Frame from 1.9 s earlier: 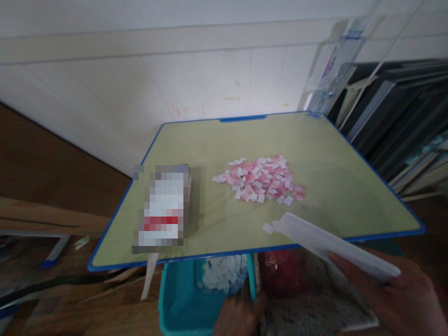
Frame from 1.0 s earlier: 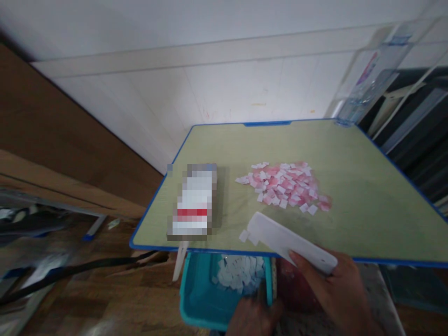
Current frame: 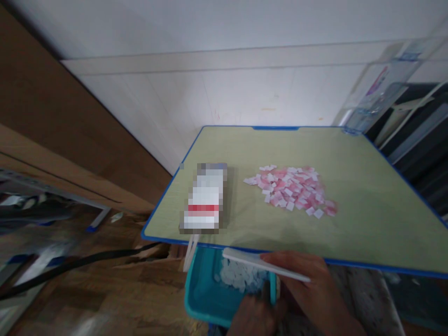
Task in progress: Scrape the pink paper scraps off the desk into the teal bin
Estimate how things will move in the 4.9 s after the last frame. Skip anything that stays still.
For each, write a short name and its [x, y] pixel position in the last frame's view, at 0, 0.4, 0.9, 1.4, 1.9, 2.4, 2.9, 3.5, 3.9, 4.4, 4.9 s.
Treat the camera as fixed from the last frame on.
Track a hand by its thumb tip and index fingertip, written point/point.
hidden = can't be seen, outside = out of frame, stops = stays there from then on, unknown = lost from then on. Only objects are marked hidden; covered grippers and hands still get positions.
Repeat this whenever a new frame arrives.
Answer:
white plastic scraper: [265, 264] [342, 254] [391, 241] [399, 230] [392, 220] [405, 251] [403, 247] [413, 241] [410, 243] [407, 243] [403, 241]
left hand: [274, 323]/[282, 309] [269, 320]/[278, 307] [264, 317]/[276, 307] [259, 313]/[274, 304] [262, 317]/[274, 307] [262, 324]/[276, 306] [263, 326]/[276, 304] outside/[276, 306] outside/[277, 308] outside/[277, 309] [269, 330]/[276, 306]
right hand: [277, 265]/[260, 263] [342, 259]/[328, 252] [400, 248]/[386, 246] [402, 244]/[397, 238] [394, 229]/[390, 223] [405, 258]/[395, 248] [413, 261]/[395, 249] [417, 254]/[410, 245] [410, 254]/[399, 247] [409, 253]/[398, 245] [403, 251]/[392, 243]

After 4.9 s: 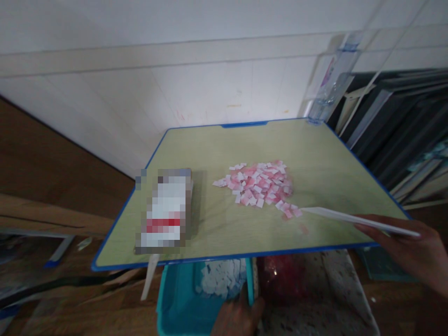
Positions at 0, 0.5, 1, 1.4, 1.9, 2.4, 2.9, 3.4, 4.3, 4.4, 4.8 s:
white plastic scraper: [358, 220] [365, 222] [373, 225] [380, 227] [367, 236] [361, 227] [354, 223] [356, 230] [357, 225] stops
small bunch of white paper scraps: hidden [300, 209] [307, 208] [313, 208] [315, 202] stops
left hand: [254, 330]/[260, 304] [251, 330]/[260, 306] outside/[260, 306] outside/[261, 303] outside/[260, 305] outside/[259, 307] outside/[260, 306] outside/[261, 305] outside/[260, 307] stops
right hand: [359, 230]/[351, 224] [368, 233]/[355, 225] unknown

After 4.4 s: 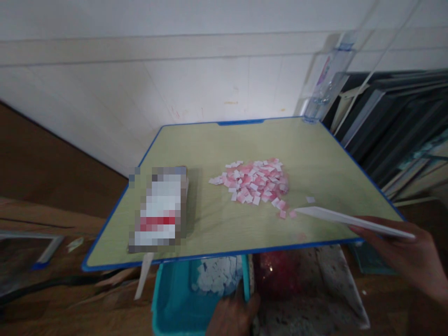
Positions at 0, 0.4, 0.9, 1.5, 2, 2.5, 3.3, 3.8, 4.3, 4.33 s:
white plastic scraper: [353, 221] [352, 221] [352, 235] [356, 236] [351, 217] [355, 212] [338, 221] [318, 216] [320, 223] [319, 223]
right hand: [352, 230]/[347, 224] [353, 229]/[348, 225] [357, 240]/[345, 235] [357, 243]/[347, 238] [357, 233]/[343, 226] [359, 225]/[349, 218] [339, 229]/[336, 226] [324, 224]/[317, 214] [327, 233]/[320, 222] [327, 233]/[320, 222]

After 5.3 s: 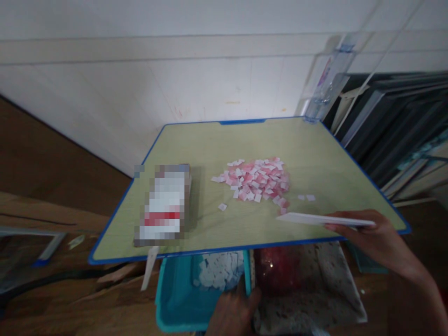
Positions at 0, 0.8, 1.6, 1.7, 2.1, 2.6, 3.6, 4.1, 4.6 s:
white plastic scraper: [325, 220] [339, 212] [352, 215] [356, 223] [368, 216] [332, 204] [333, 212] [332, 219] [299, 205]
small bunch of pink paper scraps: [283, 211] [283, 211] [292, 217] [293, 217] [293, 217] [293, 217] [288, 226] [290, 230] [289, 230]
right hand: [329, 229]/[322, 228] [340, 222]/[337, 219] [353, 231]/[347, 228] [359, 233]/[351, 228] [368, 230]/[363, 224] [334, 213]/[331, 210] [333, 221]/[326, 216] [331, 224]/[327, 223] [303, 212]/[299, 214]

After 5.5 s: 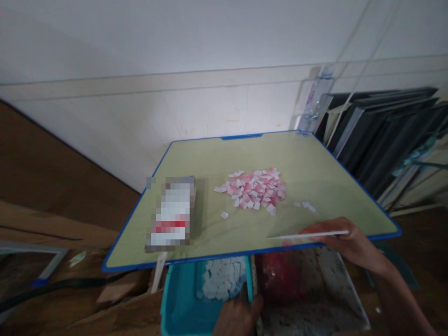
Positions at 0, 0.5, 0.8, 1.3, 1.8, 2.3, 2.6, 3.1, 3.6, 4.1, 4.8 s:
white plastic scraper: [308, 235] [312, 249] [318, 255] [322, 211] [335, 215] [334, 211] [335, 225] [334, 212] [331, 219] [311, 214] [346, 247]
left hand: outside/[260, 304] outside/[260, 300] outside/[260, 303] outside/[260, 304] [254, 335]/[260, 304] outside/[261, 304] outside/[261, 304] [253, 331]/[261, 305] outside/[260, 307] outside/[261, 302] outside/[262, 301]
right hand: [314, 238]/[302, 237] [323, 254]/[308, 252] [329, 265]/[315, 255] [326, 219]/[319, 216] [339, 225]/[335, 221] [336, 220]/[333, 218] [338, 233]/[335, 231] [336, 221]/[333, 218] [334, 230]/[330, 227] [318, 221]/[313, 215] [342, 244]/[336, 241]

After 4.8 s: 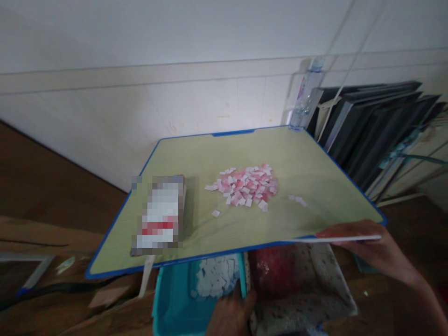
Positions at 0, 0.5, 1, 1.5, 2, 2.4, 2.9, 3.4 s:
white plastic scraper: [336, 240] [331, 206] [329, 223] [256, 240] [243, 217] [241, 227] [228, 220] [220, 235]
small bunch of white paper scraps: [298, 200] [298, 199] [292, 213] [254, 225] [209, 240] [209, 240] [209, 245] [204, 259]
left hand: outside/[257, 295] outside/[255, 298] outside/[256, 298] [258, 329]/[259, 303] [258, 316]/[262, 304] [261, 319]/[262, 306] stops
right hand: [332, 237]/[327, 234] [332, 214]/[329, 211] [331, 231]/[323, 226] [268, 241]/[251, 238] [246, 222]/[239, 222] [243, 232]/[241, 233] [233, 223]/[232, 223] [228, 237]/[228, 238]

